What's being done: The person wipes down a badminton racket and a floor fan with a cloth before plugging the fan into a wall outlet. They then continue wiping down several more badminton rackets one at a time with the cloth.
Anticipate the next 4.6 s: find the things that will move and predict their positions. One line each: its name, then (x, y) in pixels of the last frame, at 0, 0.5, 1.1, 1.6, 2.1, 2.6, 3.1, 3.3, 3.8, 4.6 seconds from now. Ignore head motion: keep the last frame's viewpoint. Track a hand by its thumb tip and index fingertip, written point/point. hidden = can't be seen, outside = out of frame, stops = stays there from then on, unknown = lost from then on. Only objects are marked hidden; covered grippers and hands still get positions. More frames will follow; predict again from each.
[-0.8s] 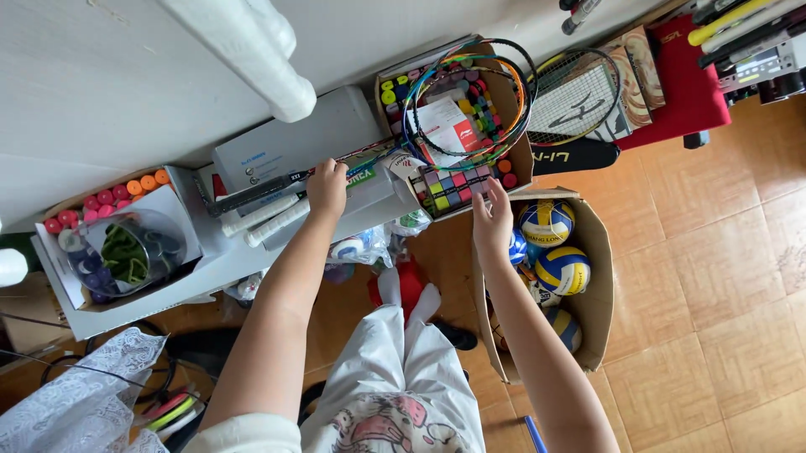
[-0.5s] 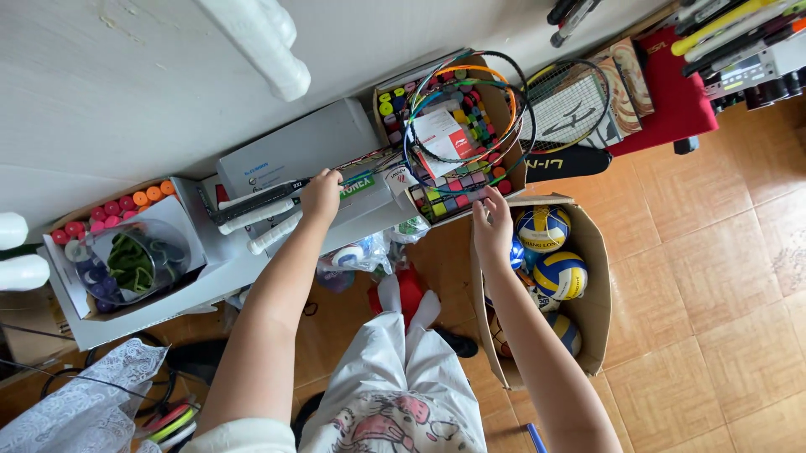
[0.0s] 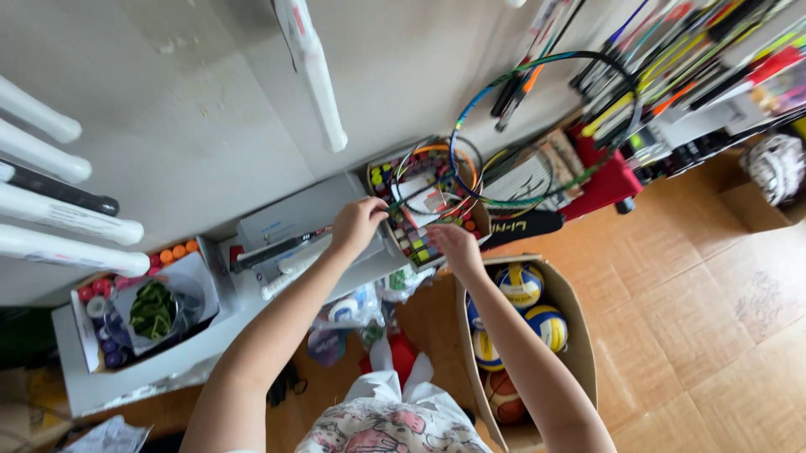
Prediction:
green and blue badminton racket: (443, 175) (579, 178) outside outside outside outside hidden hidden hidden hidden
orange badminton racket: (388, 211) (388, 211) (388, 211) (388, 211) (388, 211) (388, 211) (388, 211) (388, 211) (388, 211) (404, 182)
black patterned badminton racket with white grip: (378, 211) (378, 211) (378, 211) (378, 211) (378, 211) (378, 211) (378, 211) (378, 211) (392, 150) (408, 134)
left hand: (385, 215)/(383, 207) (481, 241)/(485, 228) (402, 164)/(397, 84) (329, 127)/(305, 41) (325, 122)/(299, 39) (337, 157)/(319, 120) (360, 219)/(355, 196) (359, 220)/(345, 188) (342, 212)/(338, 200) (348, 208)/(346, 201)
right hand: (438, 234)/(430, 227) (441, 264)/(441, 251) (550, 100)/(554, 81) (537, 11)/(550, 5) outside (484, 94)/(539, 41) (477, 181)/(509, 142) (473, 195)/(501, 158) (472, 203)/(495, 172) (452, 247)/(452, 237)

